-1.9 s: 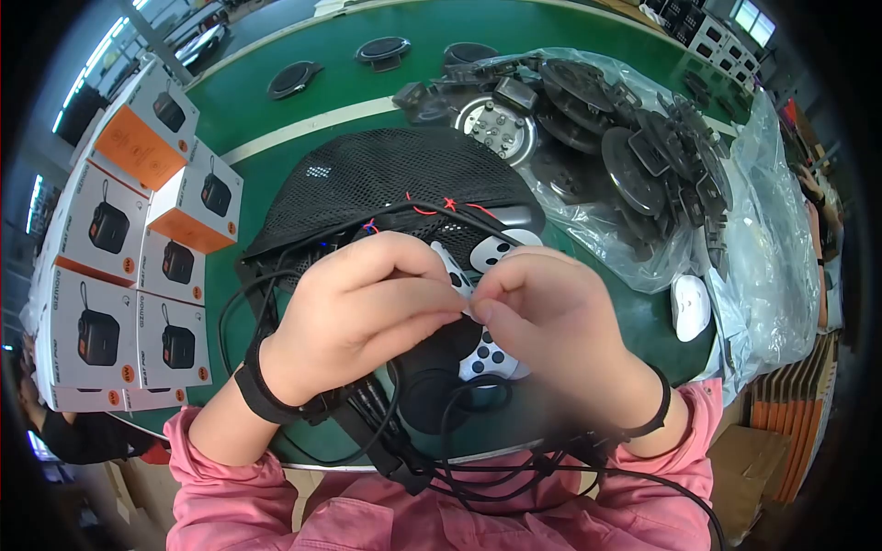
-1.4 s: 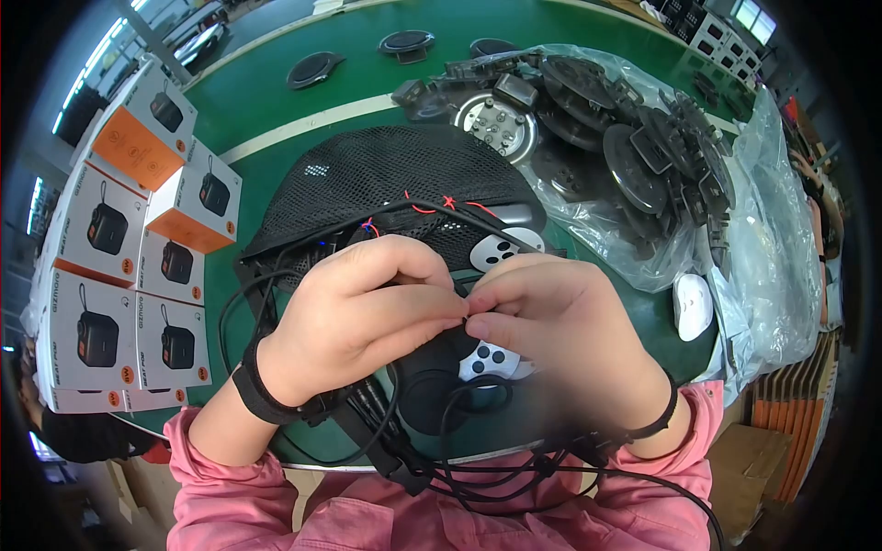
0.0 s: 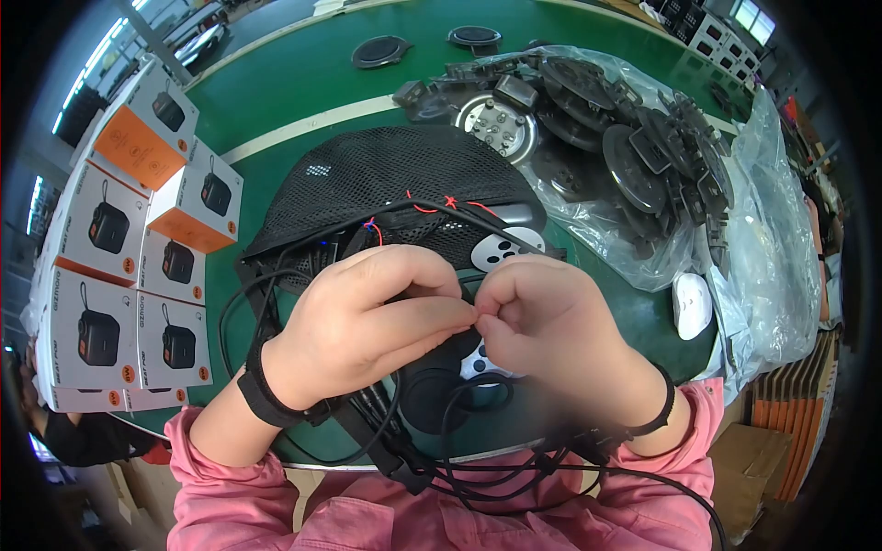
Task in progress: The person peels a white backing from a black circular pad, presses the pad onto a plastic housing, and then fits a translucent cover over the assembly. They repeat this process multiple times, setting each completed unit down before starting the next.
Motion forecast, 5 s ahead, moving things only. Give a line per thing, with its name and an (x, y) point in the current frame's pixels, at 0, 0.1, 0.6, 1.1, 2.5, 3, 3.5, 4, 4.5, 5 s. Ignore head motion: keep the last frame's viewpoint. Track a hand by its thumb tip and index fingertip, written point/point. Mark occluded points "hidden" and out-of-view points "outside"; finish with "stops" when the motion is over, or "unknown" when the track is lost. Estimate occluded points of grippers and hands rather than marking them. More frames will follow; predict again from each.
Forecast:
black circular pad: (466, 293) (468, 309) (464, 313) (468, 280) (747, 213) (636, 192) (678, 252) (461, 296) (459, 296) (459, 351)
white perforated backing: hidden (481, 319) (477, 313) (728, 314) (693, 307) stops
round translucent plastic housing: (495, 129) (495, 129) (495, 129) (495, 129) (495, 129) (498, 124) (487, 236) (424, 248) (443, 253) (431, 324)
left hand: (441, 332)/(460, 314) (458, 331)/(471, 311) (449, 328)/(450, 307) (417, 283)/(425, 292) (565, 217)/(538, 215) (463, 109)/(450, 102) (402, 211)/(426, 202) (384, 240)/(415, 176) (395, 265)/(404, 224) (409, 407)/(417, 303)
right hand: (480, 331)/(482, 319) (481, 329)/(483, 317) (491, 314)/(488, 308) (773, 333)/(764, 317) (784, 212)/(755, 175) (667, 198)/(652, 176) (696, 225)/(642, 174) (481, 286)/(458, 280) (498, 336)/(505, 306) (512, 367)/(517, 359)

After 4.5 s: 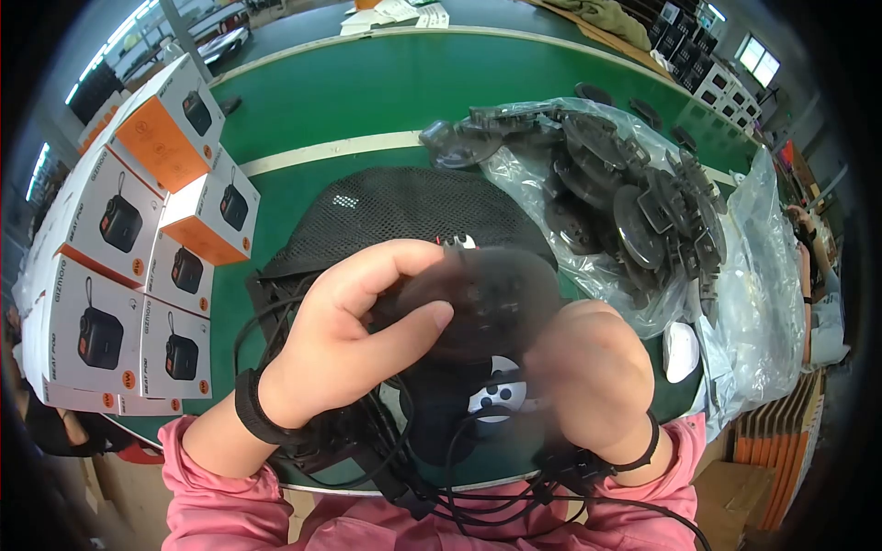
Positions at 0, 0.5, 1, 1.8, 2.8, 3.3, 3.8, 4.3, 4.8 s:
black circular pad: (496, 344) (481, 391) (474, 405) (486, 401) (479, 347) (476, 339) (504, 340) (511, 304) (405, 70)
round translucent plastic housing: (480, 303) (466, 367) (474, 387) (481, 386) (462, 329) (469, 329) (497, 334) (512, 302) (421, 66)
left hand: (439, 312)/(451, 275) (453, 440)/(468, 351) (471, 431)/(477, 374) (469, 418)/(479, 382) (455, 353)/(450, 325) (419, 283)/(463, 282) (418, 274)/(464, 271) (419, 243)/(445, 235) (324, 97)/(325, 107)
right hand: (526, 379)/(537, 355) (533, 405)/(544, 400) (538, 413)/(549, 404) (528, 412)/(549, 398) (519, 359)/(540, 340) (522, 334)/(539, 316) (519, 331)/(493, 277) (502, 348)/(517, 255) (514, 335)/(493, 290)

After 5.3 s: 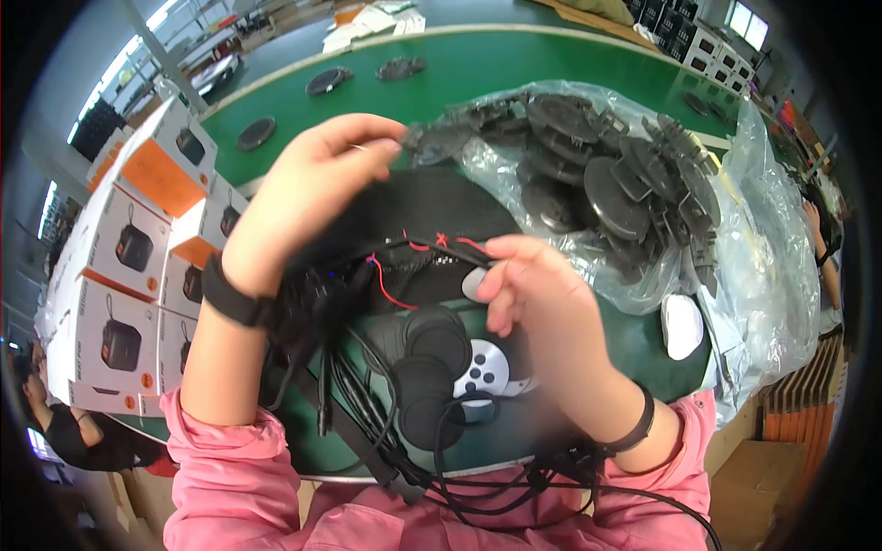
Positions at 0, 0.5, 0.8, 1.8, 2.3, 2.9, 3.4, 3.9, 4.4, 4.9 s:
black circular pad: (437, 337) (443, 346) (431, 302) (463, 305) (474, 290) (468, 283) (484, 296) (500, 331) (538, 257) (529, 268)
white perforated backing: hidden hidden hidden hidden (480, 309) (604, 285) (679, 322) stops
round translucent plastic housing: (438, 142) (438, 142) (438, 142) (438, 142) (438, 142) (438, 142) (438, 142) (438, 142) (438, 142) (463, 136)
left hand: (388, 149)/(400, 137) (425, 333)/(431, 316) (427, 309)/(441, 290) (441, 315)/(455, 297) (454, 327)/(473, 281) (424, 284)/(418, 295) (442, 294)/(447, 305) (437, 304)/(450, 340) (420, 120)/(412, 116) (454, 160)/(447, 123)
right hand: (517, 267)/(493, 250) (526, 258)/(503, 242) (471, 310)/(464, 295) (481, 325)/(480, 314) (482, 323)/(484, 306) (651, 272)/(622, 264) (706, 321)/(703, 322) (542, 375)/(541, 337) (567, 245)/(561, 229) (545, 249)/(535, 241)

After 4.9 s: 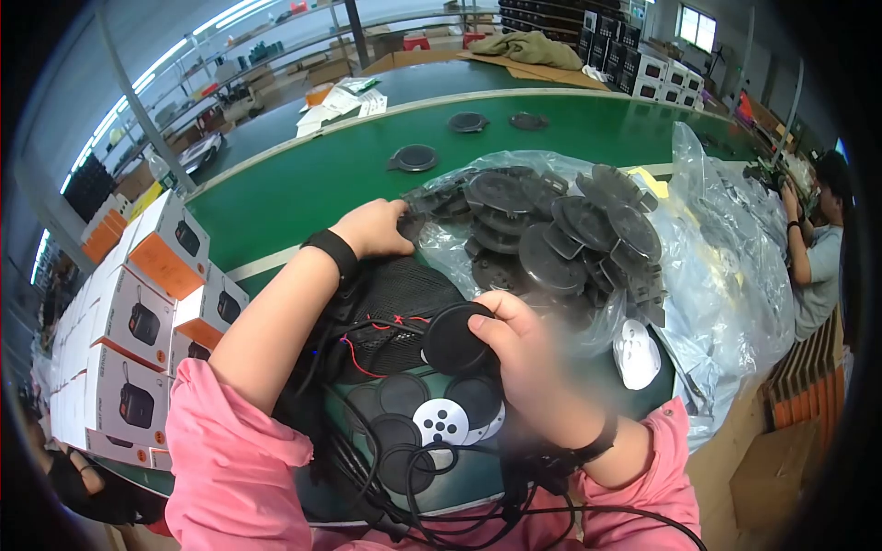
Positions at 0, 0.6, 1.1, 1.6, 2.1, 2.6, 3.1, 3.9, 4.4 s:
black circular pad: (459, 337) (471, 336) (434, 377) (442, 391) (445, 403) (442, 412) (430, 409) (414, 379) (407, 381)
round translucent plastic housing: (418, 220) (391, 294) (376, 346) (369, 335) (371, 380) (399, 391) (408, 394) (400, 367) (399, 374)
left hand: (409, 245)/(402, 210) (364, 257)/(386, 238) (359, 339)/(382, 316) (355, 347)/(363, 317) (366, 409)/(384, 363) (391, 425)/(392, 389) (396, 418)/(389, 392) (389, 375)/(398, 352) (374, 363)/(408, 348)
right hand: (472, 320)/(464, 315) (504, 322)/(490, 310) (452, 366)/(441, 332) (460, 376)/(454, 343) (456, 421)/(451, 409) (459, 419)/(447, 400) (461, 418)/(444, 398) (438, 379)/(442, 359) (441, 371)/(443, 357)

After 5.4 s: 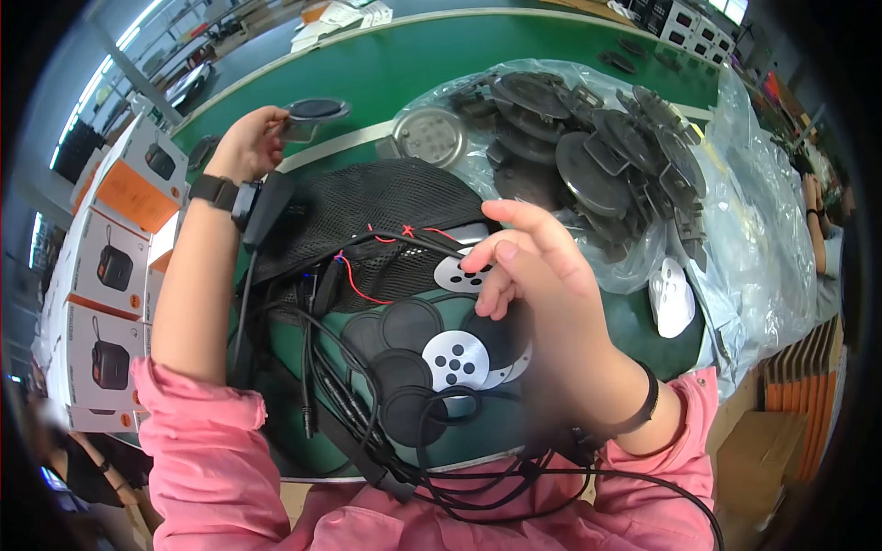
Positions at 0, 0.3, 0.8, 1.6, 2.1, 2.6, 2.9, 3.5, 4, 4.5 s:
black circular pad: (316, 107) (508, 29) stops
round translucent plastic housing: (314, 113) (508, 29) stops
black circular pad: hidden hidden hidden (440, 256) (437, 263) (436, 268) (437, 267) (462, 286) (467, 280) (469, 278)
white perforated backing: (464, 273) (464, 273) (464, 273) hidden hidden (463, 276) (464, 290) (703, 312) (670, 301) (677, 295)
left hand: (282, 113)/(279, 121) (286, 111)/(285, 120) (439, 286)/(420, 283) (437, 298)/(440, 278) (439, 302)/(446, 288) (443, 309)/(447, 289) (433, 301)/(430, 283) (406, 274)/(419, 270) (415, 277)/(425, 269) (420, 333)/(434, 308)
right hand: (505, 249)/(491, 210) (513, 244)/(495, 208) (524, 240)/(494, 281) (471, 287)/(461, 275) (467, 292)/(460, 280) (470, 290)/(464, 281) (473, 296)/(471, 285) (725, 311)/(719, 318) (682, 291)/(670, 299) (547, 242)/(502, 246)

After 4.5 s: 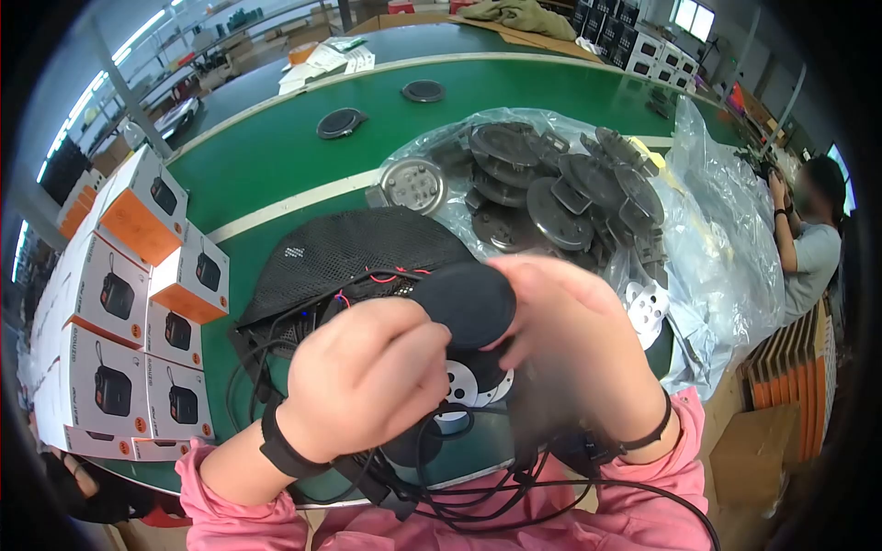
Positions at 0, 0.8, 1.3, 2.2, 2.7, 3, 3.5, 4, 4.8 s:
black circular pad: (463, 306) (514, 258) (512, 255) (459, 349) (428, 350) (417, 347) (425, 378) (430, 380) (421, 372)
round translucent plastic housing: (412, 186) (419, 193) (404, 135) (415, 297) (408, 319) (399, 329) (410, 366) (417, 372) (421, 369)
left hand: (424, 354)/(438, 330) (398, 194)/(387, 171) (382, 164)/(384, 149) (388, 338)/(363, 244) (375, 334)/(378, 310) (359, 368)/(374, 317) (398, 404)/(398, 344) (407, 403)/(407, 357) (407, 393)/(408, 355)
right hand: (522, 275)/(486, 281) (543, 242)/(522, 219) (544, 233)/(518, 213) (462, 326)/(442, 311) (471, 364)/(463, 347) (459, 379)/(445, 359) (473, 389)/(454, 369) (480, 395)/(456, 373) (483, 396)/(454, 367)

